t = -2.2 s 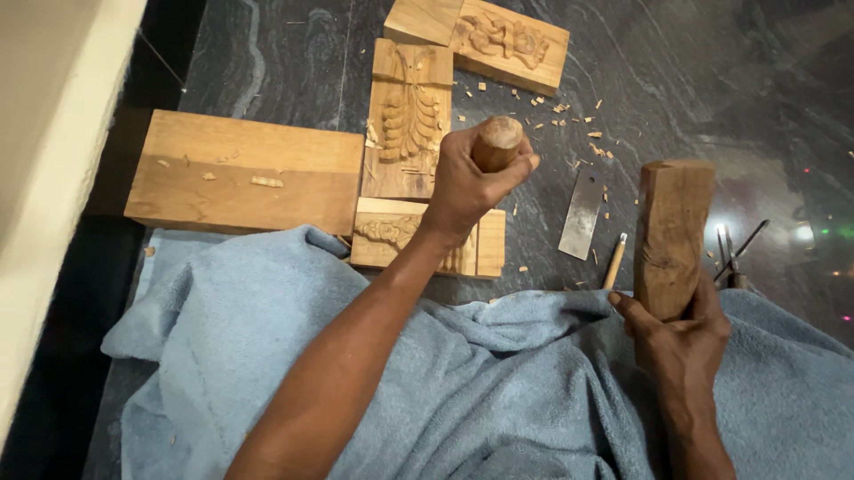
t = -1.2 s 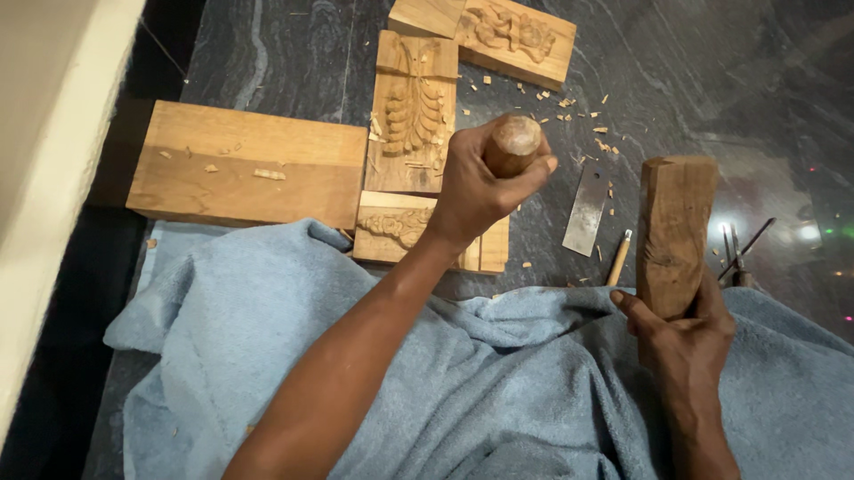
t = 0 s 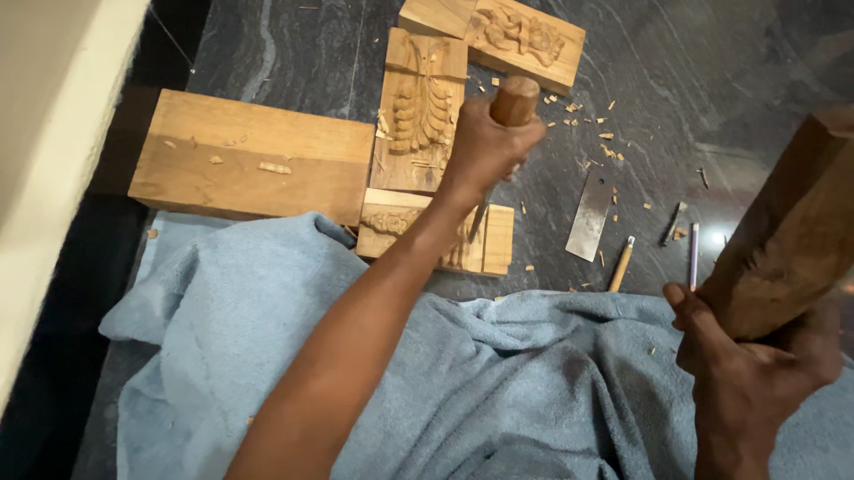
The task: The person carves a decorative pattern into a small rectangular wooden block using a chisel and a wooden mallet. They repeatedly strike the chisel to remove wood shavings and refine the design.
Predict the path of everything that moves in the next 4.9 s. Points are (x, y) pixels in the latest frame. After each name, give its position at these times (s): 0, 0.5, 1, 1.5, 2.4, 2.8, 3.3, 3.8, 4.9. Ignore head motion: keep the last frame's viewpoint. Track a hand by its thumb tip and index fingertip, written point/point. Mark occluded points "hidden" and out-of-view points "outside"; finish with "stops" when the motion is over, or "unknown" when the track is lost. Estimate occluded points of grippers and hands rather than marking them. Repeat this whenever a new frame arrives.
wooden-handled chisel: (502, 147) (523, 200) (510, 196) (484, 119) (494, 146) (499, 153) (495, 156) (503, 159) (519, 166)
dark wooden block mallet: (781, 240) (809, 272) (601, 171) (691, 206) (665, 212) (724, 127) (571, 108) (719, 190) (719, 195)
left hand: (541, 127)/(531, 130) (555, 210)/(553, 200) (541, 206)/(528, 204) (533, 100)/(521, 102) (542, 137)/(529, 149) (535, 152)/(528, 150) (529, 158)/(520, 158) (560, 156)/(552, 143) (570, 171)/(562, 153)
right hand: (683, 292)/(750, 289) (714, 303)/(727, 282) (616, 246)/(681, 170) (613, 266)/(674, 234) (603, 272)/(672, 225) (623, 216)/(741, 148) (588, 189)/(645, 78) (632, 254)/(726, 204) (637, 255)/(721, 209)

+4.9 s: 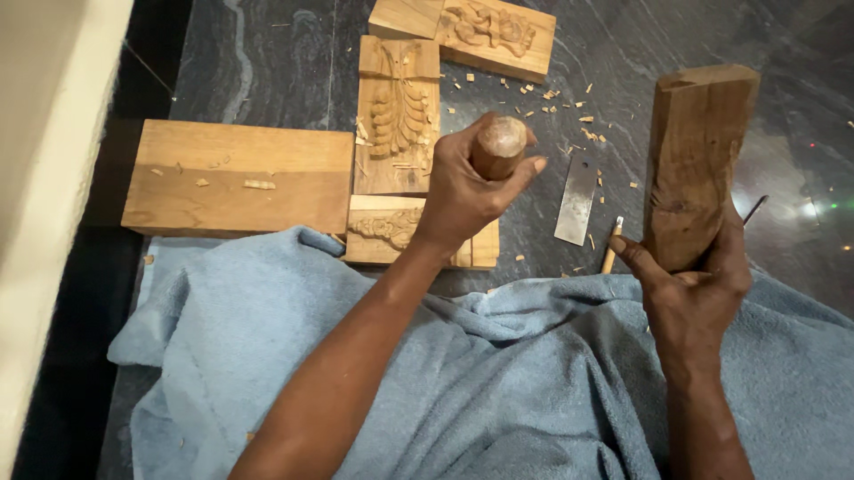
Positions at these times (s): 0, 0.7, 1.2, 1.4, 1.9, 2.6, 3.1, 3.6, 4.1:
wooden-handled chisel: (490, 163) (483, 170) (475, 169) (471, 151) (473, 187) (555, 140) (562, 227) stops
dark wooden block mallet: (694, 173) (682, 173) (718, 162) (762, 155) (655, 91) (715, 204) (757, 212) (747, 213) (769, 223)
left hand: (540, 163)/(531, 146) (537, 169)/(521, 174) (519, 173)/(513, 171) (515, 139)/(507, 143) (504, 198)/(501, 192) (621, 147)/(598, 93) (619, 235)/(599, 207) (608, 229)/(597, 210) (599, 219)/(591, 202)
right hand: (619, 241)/(698, 187) (610, 243)/(689, 187) (620, 241)/(725, 177) (648, 238)/(748, 207) (593, 211)/(655, 146) (638, 251)/(689, 225) (685, 258)/(724, 232) (676, 261)/(712, 242) (689, 259)/(727, 252)

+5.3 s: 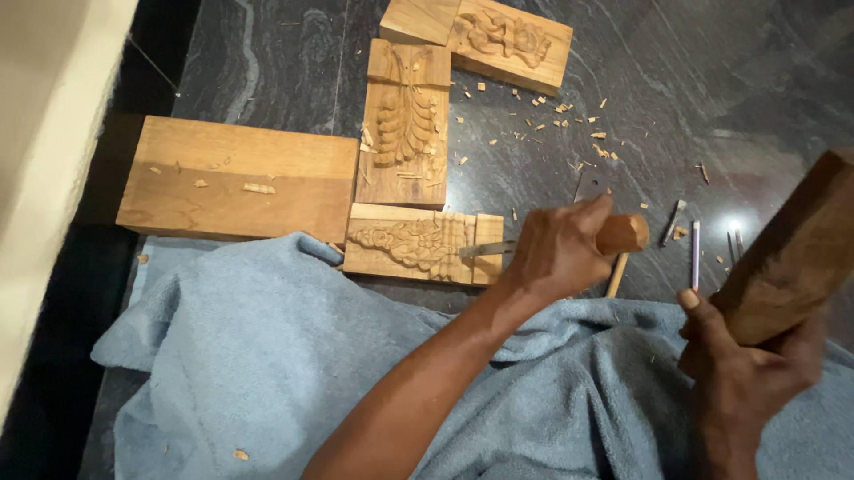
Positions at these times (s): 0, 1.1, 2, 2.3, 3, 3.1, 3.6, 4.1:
wooden-handled chisel: (566, 240) (565, 244) (589, 251) (578, 260) (568, 232) (572, 239) (568, 238) (567, 233)
dark wooden block mallet: (785, 259) (688, 254) (774, 254) (765, 261) (767, 254) (768, 251) (755, 240) (728, 233)
left hand: (614, 244)/(610, 205) (611, 240)/(601, 229) (629, 260)/(635, 240) (615, 267)/(619, 249) (611, 232)/(605, 208) (609, 239)/(606, 220) (604, 239)/(601, 223) (608, 231)/(600, 215)
right hand: (696, 291)/(766, 277) (627, 308)/(711, 260) (691, 294)/(734, 291) (685, 298)/(729, 288) (685, 297)/(744, 286) (683, 294)/(736, 291) (661, 291)/(722, 278) (653, 287)/(706, 268)

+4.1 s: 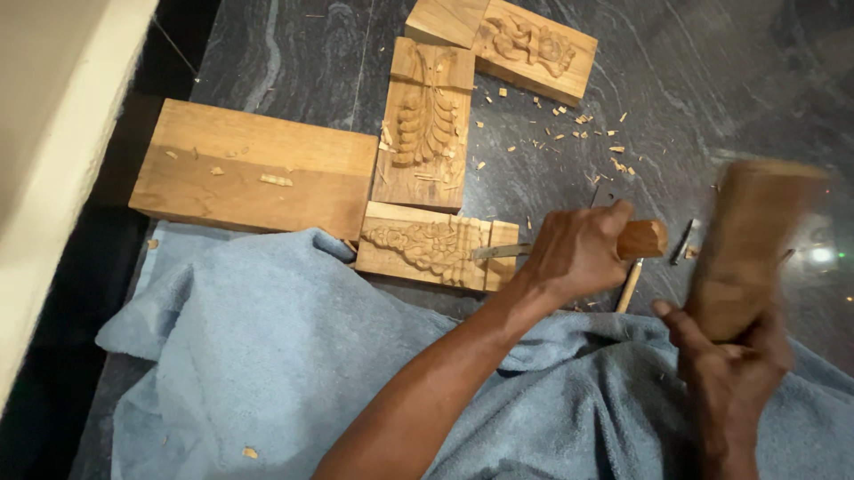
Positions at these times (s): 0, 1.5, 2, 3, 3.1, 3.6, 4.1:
wooden-handled chisel: (580, 244) (581, 259) (559, 167) (519, 190) (531, 217) (504, 169) (515, 179)
dark wooden block mallet: (745, 256) (772, 266) (769, 267) (743, 259) (743, 262) (753, 261) outside
left hand: (623, 245)/(616, 229) (613, 261)/(617, 245) (614, 182)/(609, 162) (574, 210)/(560, 200) (577, 236)/(568, 220) (549, 166)/(542, 157) (553, 194)/(554, 183)
right hand: (665, 305)/(718, 290) (674, 306)/(749, 285) (678, 310)/(724, 297) (661, 305)/(720, 280) (660, 306)/(725, 276) (662, 309)/(724, 284) (766, 281)/(773, 291)

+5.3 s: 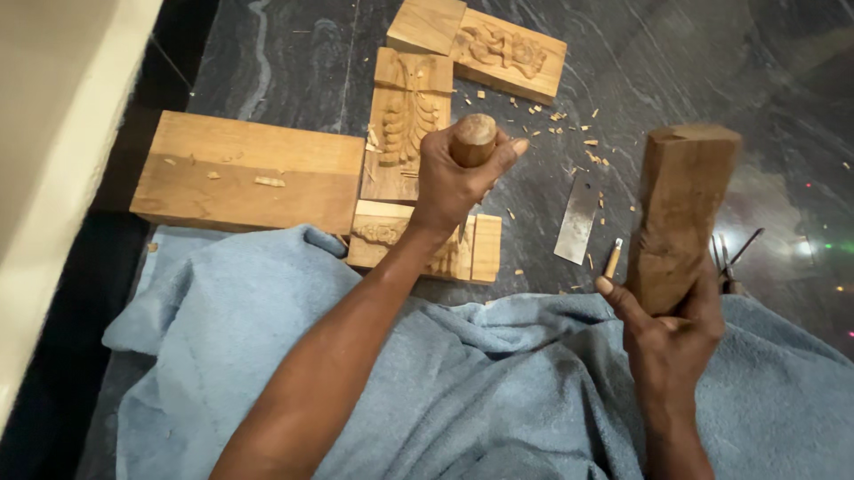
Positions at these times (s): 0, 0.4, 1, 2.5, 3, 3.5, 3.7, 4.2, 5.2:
wooden-handled chisel: (470, 160) (477, 161) (479, 162) (472, 173) (474, 174) (472, 175) (472, 175) (496, 197) (480, 237)
dark wooden block mallet: (678, 224) (672, 224) (672, 220) (677, 204) (669, 207) (662, 207) (660, 207) (654, 156) (571, 200)
left hand: (520, 146)/(505, 159) (530, 152)/(513, 161) (528, 149)/(515, 155) (523, 157)/(510, 166) (528, 163)/(515, 170) (524, 158)/(511, 169) (523, 160)/(510, 171) (536, 202)/(525, 203) (511, 231)/(509, 205)
right hand: (605, 279)/(676, 235) (602, 283)/(673, 238) (596, 278)/(680, 223) (607, 268)/(696, 211) (601, 274)/(690, 213) (598, 274)/(684, 217) (598, 274)/(682, 216) (605, 244)/(715, 156) (575, 278)/(645, 198)

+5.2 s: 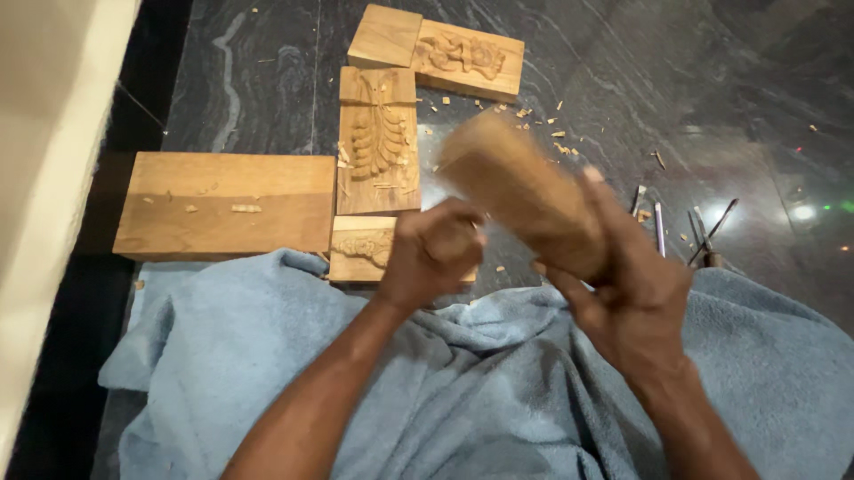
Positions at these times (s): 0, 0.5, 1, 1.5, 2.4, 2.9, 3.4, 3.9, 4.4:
wooden-handled chisel: (447, 243) (551, 226) (540, 250) (533, 240) (534, 240) (526, 239) (546, 248) (529, 237) (521, 211)
dark wooden block mallet: (527, 197) (746, 205) (723, 206) (731, 227) (702, 226) (673, 229) (700, 225) (690, 226) (704, 202)
left hand: (476, 233)/(471, 208) (623, 216)/(583, 203) (593, 259)/(570, 232) (586, 234)/(561, 199) (577, 236)/(559, 223) (580, 230)/(551, 223) (590, 248)/(580, 237) (583, 233)/(554, 223) (567, 194)/(543, 187)
right hand: (542, 273)/(596, 187) (675, 251)/(703, 239) (653, 258)/(688, 246) (659, 256)/(704, 249) (620, 274)/(686, 251) (594, 282)/(663, 245) (626, 277)/(671, 263) (618, 278)/(671, 254) (620, 266)/(680, 238)

